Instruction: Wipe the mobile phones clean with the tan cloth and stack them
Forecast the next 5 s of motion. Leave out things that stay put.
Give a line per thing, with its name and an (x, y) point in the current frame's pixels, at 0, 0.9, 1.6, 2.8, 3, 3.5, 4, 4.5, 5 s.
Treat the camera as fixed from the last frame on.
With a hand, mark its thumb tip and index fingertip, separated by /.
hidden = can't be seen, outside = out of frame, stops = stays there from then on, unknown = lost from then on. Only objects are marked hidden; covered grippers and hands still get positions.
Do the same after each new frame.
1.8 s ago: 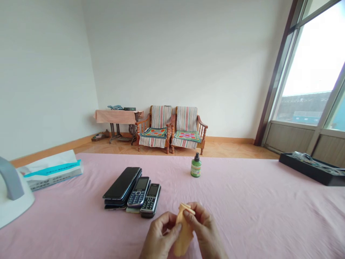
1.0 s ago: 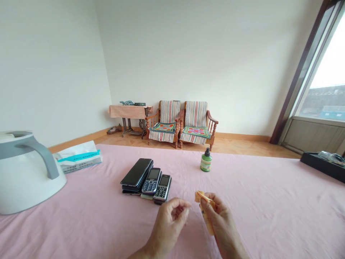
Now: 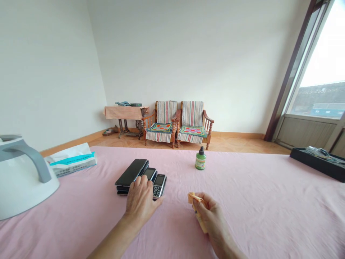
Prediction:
tan cloth: (197, 209) (208, 205) (196, 199) (194, 207) (195, 202) (196, 203) (196, 214) (201, 222) (193, 224)
black and silver keypad phone: (158, 186) (175, 203) (188, 213) stops
left hand: (161, 194)/(152, 191) (172, 213)/(173, 199) (182, 236)/(188, 232) (186, 237)/(188, 232) (185, 236)/(188, 231) (185, 237)/(188, 229) (185, 234)/(189, 228) (184, 233)/(188, 205) (187, 233)/(189, 204)
right hand: (192, 195)/(192, 201) (205, 191)/(201, 192) (197, 203)/(191, 200) (197, 208)/(189, 209) (197, 206)/(189, 206) (197, 205)/(192, 206) (199, 217)/(192, 222) (200, 222)/(190, 229) (199, 224)/(187, 232)

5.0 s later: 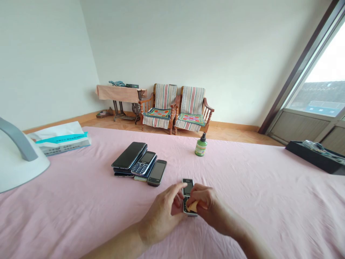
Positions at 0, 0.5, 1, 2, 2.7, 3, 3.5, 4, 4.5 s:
tan cloth: (193, 206) (190, 212) (197, 201) (197, 199) (185, 181) (185, 184) (184, 179) (188, 176) (197, 177)
left hand: (186, 214)/(189, 188) (185, 214)/(189, 188) (182, 214)/(188, 202) (185, 214)/(187, 220) (184, 212)/(187, 218) (183, 214)/(187, 219) (183, 214)/(184, 218) (184, 212)/(186, 217) (186, 212)/(188, 217)
right hand: (199, 207)/(187, 214) (198, 212)/(186, 220) (200, 204)/(189, 208) (198, 200)/(189, 205) (192, 184)/(182, 186) (191, 187)/(181, 190) (190, 179)/(182, 181) (191, 177)/(184, 180) (199, 177)/(192, 180)

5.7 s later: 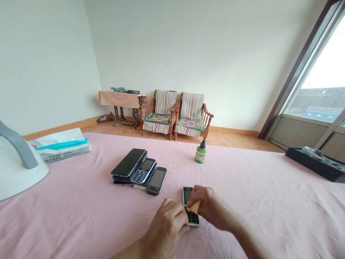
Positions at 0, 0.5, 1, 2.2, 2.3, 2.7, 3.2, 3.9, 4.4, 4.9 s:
tan cloth: (194, 207) (193, 201) (196, 199) (192, 209) (193, 214) (195, 219) (204, 220) (203, 203) (203, 201) (201, 208)
left hand: (186, 224)/(187, 229) (186, 223)/(188, 229) (185, 224)/(187, 229) (185, 225)/(183, 186) (185, 225)/(183, 186) (187, 223)/(185, 187) (188, 224)/(185, 188) (184, 228)/(192, 212) stops
right hand: (194, 203)/(187, 207) (195, 200)/(186, 203) (197, 203)/(190, 207) (200, 210)/(189, 213) (201, 217)/(189, 222) (199, 219)/(190, 227) (204, 221)/(194, 230) (199, 207)/(197, 208) (200, 203)/(196, 205) (202, 210)/(195, 214)

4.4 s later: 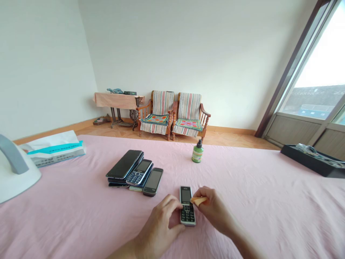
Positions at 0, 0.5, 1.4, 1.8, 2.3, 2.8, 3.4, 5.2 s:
tan cloth: (199, 201) (197, 209) (199, 210) (201, 215) (194, 214) (198, 213) (194, 215) (188, 214)
left hand: (179, 228)/(186, 215) (181, 226)/(187, 214) (182, 225)/(188, 215) (185, 224)/(187, 214) (184, 223)/(186, 214) (182, 225)/(186, 214) (181, 224)/(186, 214) (184, 227)/(186, 209)
right hand: (197, 204)/(193, 205) (199, 210)/(192, 215) (200, 211)/(193, 217) (200, 216)/(192, 222) (199, 214)/(191, 221) (198, 214)/(190, 222) (197, 217)/(189, 224) (190, 215)/(181, 217)

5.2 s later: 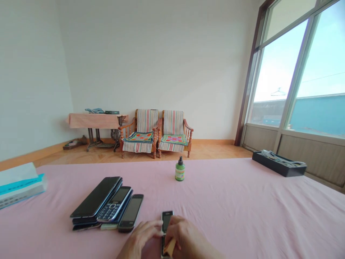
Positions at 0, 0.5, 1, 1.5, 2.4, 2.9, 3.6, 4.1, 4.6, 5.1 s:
tan cloth: (170, 247) (181, 243) (177, 249) (169, 256) (174, 249) (176, 245) (178, 232) (169, 237) (173, 236) (175, 214)
left hand: outside/(167, 240) outside/(167, 241) outside/(168, 240) outside/(168, 241) outside/(167, 239) outside/(168, 240) outside outside stops
right hand: (173, 248)/(163, 253) (181, 245)/(172, 257) (179, 250)/outside (176, 253)/outside (177, 249)/outside (179, 247)/(171, 258) (179, 234)/(171, 241) (175, 234)/(167, 244) (174, 236)/(168, 245) (178, 215)/(171, 219)

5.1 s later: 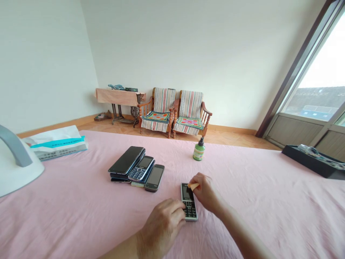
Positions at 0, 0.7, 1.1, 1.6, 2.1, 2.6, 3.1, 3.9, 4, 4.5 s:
tan cloth: (193, 186) (190, 197) (187, 194) (190, 194) (196, 205) (198, 215) (200, 215) (206, 203) (208, 205) (205, 207)
left hand: (185, 219)/(188, 225) (182, 220)/(188, 224) (182, 219)/(187, 223) (183, 220)/(187, 224) (182, 221)/(182, 182) (184, 223)/(183, 184) (185, 221)/(183, 184) (184, 222)/(185, 185) (182, 223)/(184, 185) (185, 223)/(187, 204)
right hand: (196, 187)/(190, 189) (192, 195)/(186, 199) (188, 193)/(183, 198) (192, 194)/(185, 197) (196, 205)/(189, 209) (200, 216)/(192, 224) (201, 216)/(192, 222) (204, 207)/(198, 211) (207, 206)/(203, 211) (206, 210)/(199, 213)

